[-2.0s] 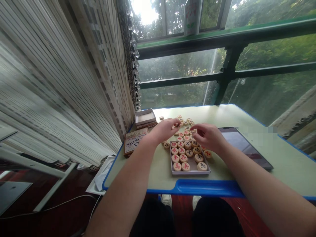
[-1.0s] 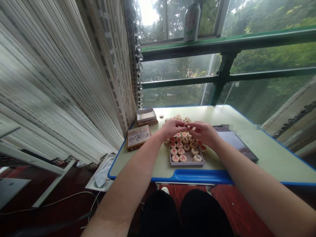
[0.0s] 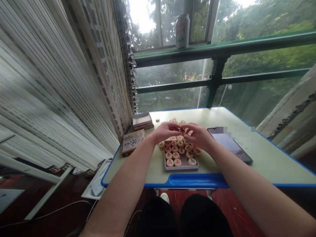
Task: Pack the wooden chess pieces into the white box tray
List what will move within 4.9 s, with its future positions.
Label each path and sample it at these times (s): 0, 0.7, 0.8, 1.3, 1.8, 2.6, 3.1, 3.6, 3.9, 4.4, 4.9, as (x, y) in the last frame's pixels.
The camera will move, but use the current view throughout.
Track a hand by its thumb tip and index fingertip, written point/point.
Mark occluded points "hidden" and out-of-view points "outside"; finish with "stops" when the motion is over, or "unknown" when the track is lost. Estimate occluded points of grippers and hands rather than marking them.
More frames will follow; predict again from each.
round wooden chess piece: (181, 130) (180, 149) (179, 149) (180, 147) (179, 147) (181, 148) stops
left hand: (183, 135)/(184, 129) (164, 130)/(166, 127) (166, 130)/(168, 127) (170, 132)/(170, 133) (171, 132)/(170, 134) (171, 134)/(169, 135) (171, 135)/(170, 137) (167, 134)/(168, 136) (158, 134)/(163, 131) (155, 133)/(160, 130) (157, 143)/(164, 141)
right hand: (182, 135)/(179, 130) (180, 152)/(178, 148) (180, 153)/(177, 149) (182, 153)/(179, 149) (183, 153)/(176, 147) (181, 152)/(180, 149) (182, 142)/(179, 144) (181, 140)/(181, 140) (189, 132)/(188, 133) (191, 131)/(190, 133) (187, 133)/(186, 135)

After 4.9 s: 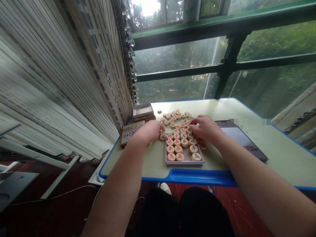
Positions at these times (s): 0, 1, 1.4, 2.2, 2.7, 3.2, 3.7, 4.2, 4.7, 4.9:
round wooden chess piece: hidden hidden (171, 123) (187, 120) (197, 127) (197, 129) (196, 127) stops
left hand: (157, 135)/(165, 132) (167, 125)/(167, 122) (172, 126)/(169, 123) (177, 123)/(173, 128) (165, 135)/(164, 139) (166, 135)/(165, 138) (165, 135)/(164, 138) (164, 132)/(164, 136) (171, 123)/(173, 124) (171, 119)/(174, 119)
right hand: (191, 125)/(190, 127) (191, 123)/(187, 124) (189, 124)/(184, 124) (188, 124)/(187, 123) (196, 125)/(197, 128) (195, 129)/(198, 130) (196, 128)/(195, 129) (195, 125)/(196, 127) (194, 130)/(193, 131) (194, 127)/(193, 126)

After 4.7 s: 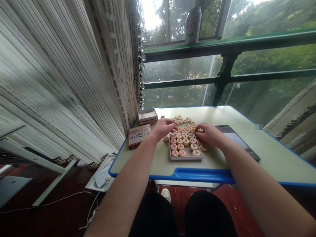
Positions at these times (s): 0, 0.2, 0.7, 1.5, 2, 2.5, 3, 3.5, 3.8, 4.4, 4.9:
round wooden chess piece: (199, 130) (198, 129) (197, 129) (197, 124) (194, 124) (187, 138) (187, 144) (187, 145) stops
left hand: (176, 126)/(178, 127) (176, 123)/(178, 122) (176, 123)/(177, 125) (176, 126)/(176, 127) (175, 126)/(175, 129) (176, 126)/(176, 129) (176, 126)/(175, 130) (178, 127)/(177, 130) (177, 128)/(176, 131) stops
right hand: (196, 133)/(195, 134) (196, 131)/(195, 129) (198, 131)/(193, 129) (199, 127)/(195, 124) (194, 125)/(191, 122) (189, 143)/(186, 138) (188, 148)/(185, 143) (189, 147)/(183, 144) (189, 148)/(183, 144) (188, 149)/(187, 149) (189, 149)/(187, 149)

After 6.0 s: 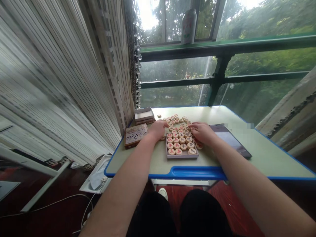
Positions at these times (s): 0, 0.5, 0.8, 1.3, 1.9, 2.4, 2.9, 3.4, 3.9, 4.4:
right hand: (193, 129)/(188, 127) (192, 128)/(187, 129) (190, 127)/(186, 126) (188, 123)/(186, 123) (192, 125)/(188, 124) (195, 126)/(190, 123) (196, 128)/(190, 128) (192, 126)/(189, 122) (190, 125)/(188, 121) (191, 124)/(189, 124)

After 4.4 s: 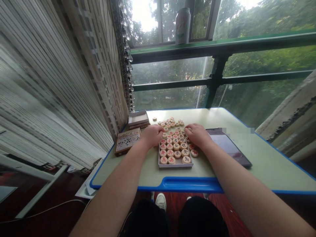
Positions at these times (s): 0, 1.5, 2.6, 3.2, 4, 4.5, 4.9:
round wooden chess piece: hidden (173, 129) (175, 128) (178, 141) (178, 150) stops
left hand: (161, 132)/(165, 133) (173, 131)/(174, 129) (175, 132)/(177, 128) (166, 133)/(172, 132) (165, 135)/(170, 138) (162, 134)/(168, 136) (156, 137)/(166, 133)
right hand: (186, 129)/(185, 129) (174, 135)/(171, 129) (176, 133)/(175, 127) (177, 145)/(177, 143) (178, 156)/(177, 151) (180, 144)/(179, 144) (190, 135)/(187, 133)

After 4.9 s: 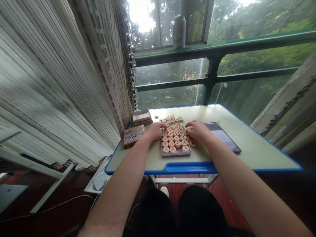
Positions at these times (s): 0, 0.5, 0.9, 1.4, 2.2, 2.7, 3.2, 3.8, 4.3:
round wooden chess piece: hidden hidden hidden hidden (184, 125) (184, 125) (180, 131) (178, 144) hidden
left hand: (158, 131)/(167, 128) (159, 132)/(166, 129) (159, 132)/(167, 130) (158, 130)/(167, 127) (158, 133)/(167, 129) (159, 130)/(164, 129) (160, 129)/(162, 130) (162, 126)/(163, 127) (164, 124)/(164, 124)
right hand: (188, 129)/(186, 128) (187, 129)/(182, 127) (187, 128)/(182, 127) (180, 125)/(179, 126) (184, 124)/(182, 126) (184, 125)/(182, 126) (178, 132)/(179, 133) (177, 146)/(181, 144) (185, 129)/(188, 129)

